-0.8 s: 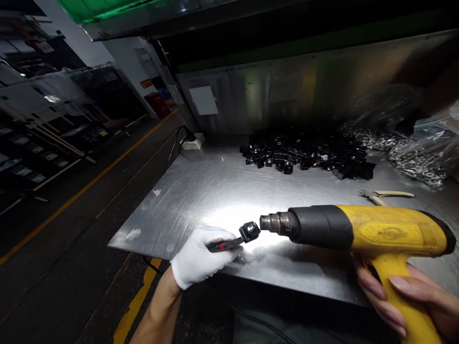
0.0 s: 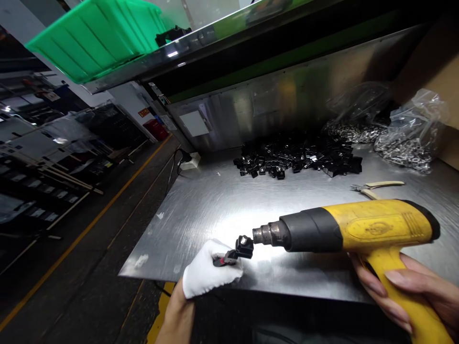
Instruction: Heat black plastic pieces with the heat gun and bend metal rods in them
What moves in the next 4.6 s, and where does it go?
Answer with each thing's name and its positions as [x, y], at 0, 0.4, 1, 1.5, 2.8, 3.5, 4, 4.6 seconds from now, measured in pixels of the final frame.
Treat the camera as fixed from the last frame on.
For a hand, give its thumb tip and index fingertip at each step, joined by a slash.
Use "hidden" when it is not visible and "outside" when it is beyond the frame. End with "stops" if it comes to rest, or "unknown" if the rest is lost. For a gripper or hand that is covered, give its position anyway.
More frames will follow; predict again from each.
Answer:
yellow heat gun: [373, 227] [372, 227] [375, 226] [376, 227] [374, 225] [378, 225] stops
red and black pliers: [228, 258] [229, 258] [229, 257] [231, 259] [233, 258] [234, 251] [237, 248] [241, 244]
black plastic piece with metal rod: [245, 247] [245, 246] [247, 245] [249, 248] [249, 248] [249, 232] [250, 227] [252, 222]
left hand: [241, 274]/[230, 281] [240, 275]/[230, 281] [241, 275]/[233, 282] [243, 278]/[234, 283] [246, 279]/[237, 283] [242, 252]/[242, 261] unknown
right hand: [391, 275]/[369, 280] [392, 276]/[375, 285] [390, 275]/[378, 290] [392, 275]/[369, 277] [393, 275]/[368, 272] [392, 274]/[363, 263] [396, 274]/[363, 262] [394, 271]/[362, 257]

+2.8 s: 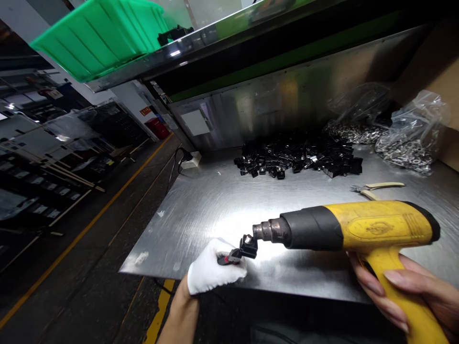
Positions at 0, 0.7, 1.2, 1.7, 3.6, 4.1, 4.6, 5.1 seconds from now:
yellow heat gun: [373, 226] [377, 226] [380, 224] [379, 223] [217, 196] stops
red and black pliers: [232, 257] [233, 250] [236, 246] [240, 243] [287, 289] [283, 292] stops
L-shaped hex key: hidden hidden hidden hidden [364, 208] [361, 212] [305, 245] [299, 248]
black plastic piece with metal rod: [248, 247] [248, 232] [250, 227] [251, 221] [291, 269] [288, 266] [288, 267] [288, 271]
left hand: [245, 278]/[236, 281] [241, 251]/[240, 260] unknown
right hand: [391, 275]/[366, 273] [389, 275]/[361, 264] [393, 275]/[361, 262] [391, 272]/[361, 258] [369, 212]/[364, 207] [373, 217]/[374, 218] [318, 255]/[297, 237] [312, 256]/[291, 243]

